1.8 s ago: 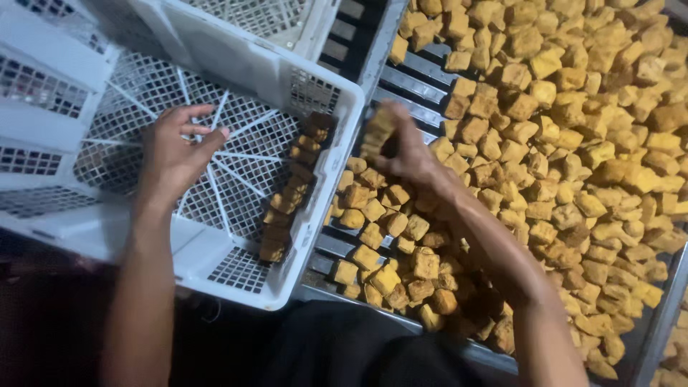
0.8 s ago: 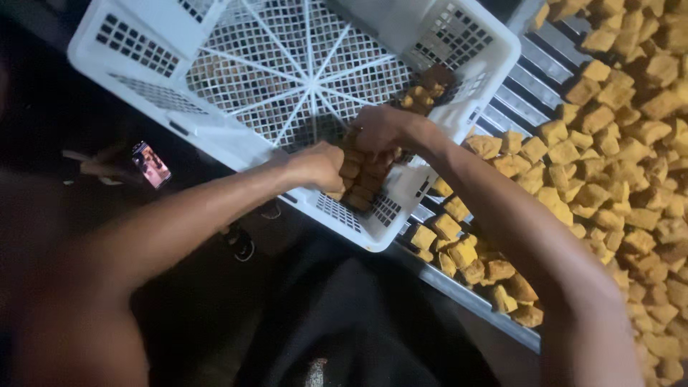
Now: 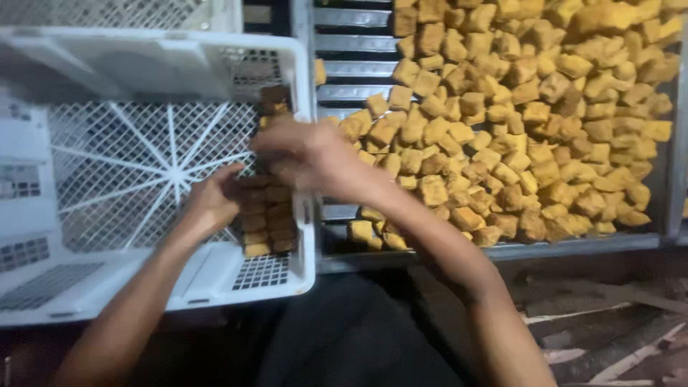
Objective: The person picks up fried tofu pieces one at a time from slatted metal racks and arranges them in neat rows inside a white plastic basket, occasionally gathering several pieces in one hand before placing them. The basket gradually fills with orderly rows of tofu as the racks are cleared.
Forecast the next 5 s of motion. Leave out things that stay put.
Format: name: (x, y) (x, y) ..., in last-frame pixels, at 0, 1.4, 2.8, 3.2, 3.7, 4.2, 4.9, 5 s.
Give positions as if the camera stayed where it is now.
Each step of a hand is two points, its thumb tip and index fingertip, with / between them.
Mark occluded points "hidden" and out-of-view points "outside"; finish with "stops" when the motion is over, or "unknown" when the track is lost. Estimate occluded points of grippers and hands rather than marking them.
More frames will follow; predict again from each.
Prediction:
second stack of fried tofu pieces: hidden (347, 104) (378, 103) (355, 112) (254, 88) (229, 133) (243, 128) (248, 128)
left hand: (256, 198)/(248, 177) (262, 191)/(250, 173) (262, 182)/(251, 165) (260, 183)/(250, 163) (256, 163)/(252, 161) (265, 142)/(259, 148) (256, 115)/(251, 109) (264, 112)/(254, 106)
right hand: (289, 156)/(267, 147) (347, 122)/(330, 91) (370, 138)/(386, 67) (343, 150)/(356, 74) (275, 124)/(274, 14) (223, 126)/(230, 98) (234, 84)/(237, 59) (267, 61)/(258, 40)

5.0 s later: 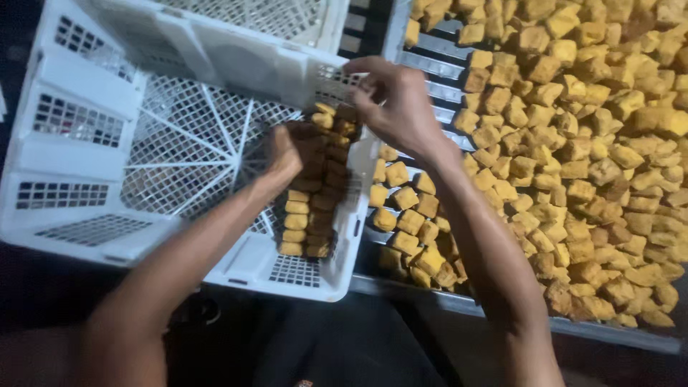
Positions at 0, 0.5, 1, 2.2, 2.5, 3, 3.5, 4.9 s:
third stack of fried tofu pieces: hidden hidden hidden (487, 109) (503, 103) (498, 103) (490, 94) (547, 174)
left hand: (327, 134)/(318, 126) (317, 135)/(292, 130) (258, 188)/(246, 182) (288, 187)/(263, 166) (290, 186)/(267, 161) (280, 191)/(257, 167) (381, 156)/(383, 137) unknown
right hand: (357, 96)/(353, 76) (487, 136)/(547, 116) (520, 150)/(527, 137) (483, 121)/(490, 93) (493, 113)/(504, 82) (493, 112)/(501, 87) (486, 114)/(489, 84) (548, 184)/(553, 152)

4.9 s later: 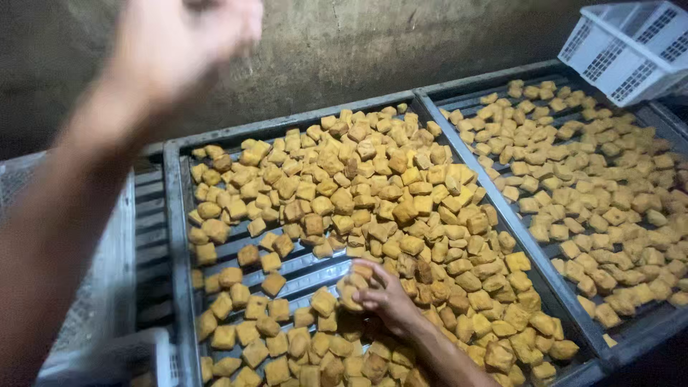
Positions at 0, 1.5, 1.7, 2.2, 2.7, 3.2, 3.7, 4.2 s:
third stack of fried tofu pieces: (355, 286) (265, 287) (266, 285) (264, 274) (256, 266) (268, 274) (243, 288) outside
left hand: (256, 14)/(252, 4) outside outside outside outside outside outside outside
right hand: (353, 298)/(354, 264) (283, 315)/(256, 296) (286, 314)/(257, 289) (257, 285)/(248, 249) (255, 296)/(247, 240) (264, 308)/(268, 247) (241, 326)/(241, 249) outside

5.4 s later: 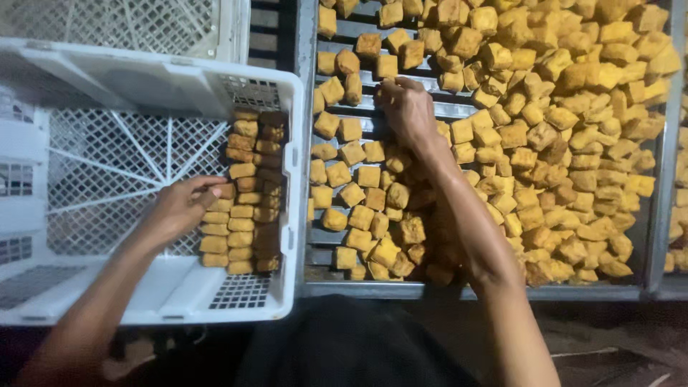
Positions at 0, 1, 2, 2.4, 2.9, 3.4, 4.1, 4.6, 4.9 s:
fourth stack of fried tofu pieces: (384, 95) (350, 111) (363, 63) (357, 45) (376, 34) (222, 101) (210, 145) (224, 144) (219, 168)
left hand: (224, 195)/(225, 181) (213, 220)/(218, 182) (227, 204)/(217, 177) (227, 201)/(217, 178) (224, 187)/(219, 177) (224, 174)/(223, 165) (227, 162)/(215, 161) (226, 168)/(213, 140) (208, 153)/(210, 137)
right hand: (383, 98)/(382, 88) (349, 119)/(348, 88) (341, 87)/(379, 24) (332, 77)/(351, 8) (357, 61)/outside (233, 154)/(219, 57) (194, 137)/(216, 128) (216, 111)/(233, 111) (224, 141)/(232, 135)

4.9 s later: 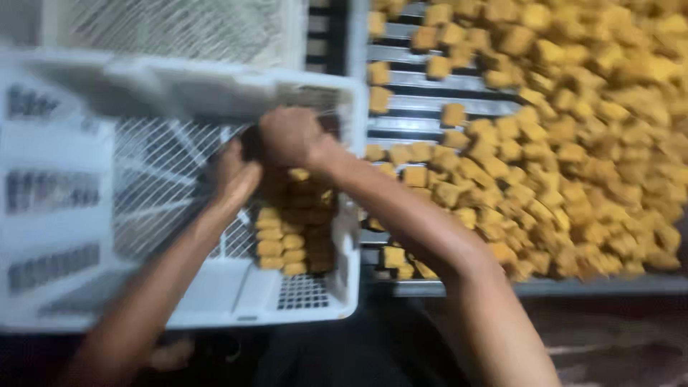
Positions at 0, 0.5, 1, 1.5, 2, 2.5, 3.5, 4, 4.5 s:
fourth stack of fried tofu pieces: (267, 172) (267, 156) (272, 149) stops
fifth stack of fried tofu pieces: hidden hidden (488, 135) (479, 107) (450, 95) (433, 53) (397, 42) (421, 67) (334, 142)
left hand: (256, 158)/(256, 142) (266, 135)/(248, 147) (203, 187)/(183, 177) (192, 185)/(176, 174) (202, 186)/(178, 174) (204, 184)/(176, 173) (203, 178)/(178, 169) (204, 161)/(181, 147) (331, 240)/(279, 164)
right hand: (274, 145)/(281, 139) (471, 145)/(478, 142) (486, 137)/(495, 123) (467, 112)/(477, 94) (444, 114)/(449, 81) (429, 83)/(421, 44) (375, 80)/(396, 5) (392, 111)/(451, 15) (313, 205)/(361, 61)

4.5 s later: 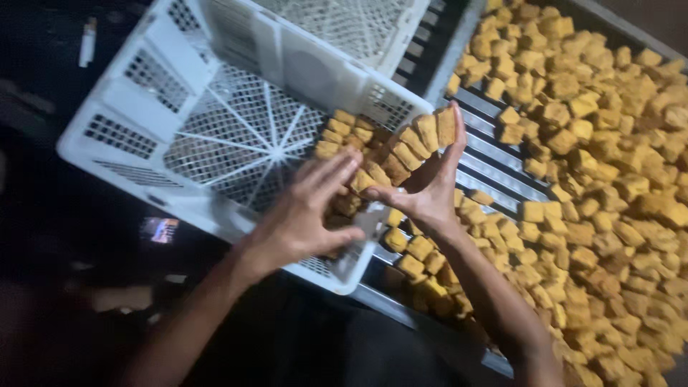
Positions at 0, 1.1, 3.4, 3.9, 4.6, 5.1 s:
fifth stack of fried tofu pieces: (406, 151) (286, 196) hidden (256, 186) (256, 191) hidden
single fried tofu piece: hidden hidden hidden hidden (494, 245) outside
left hand: (360, 234)/(355, 149) (280, 223)/(270, 216) (310, 174)/(313, 147) (267, 192)/(269, 163) (268, 197)/(268, 163) (264, 189)/(269, 163)
right hand: (368, 191)/(453, 102) (292, 174)/(309, 175) outside (532, 310)/(535, 296) (494, 258)/(496, 240) outside

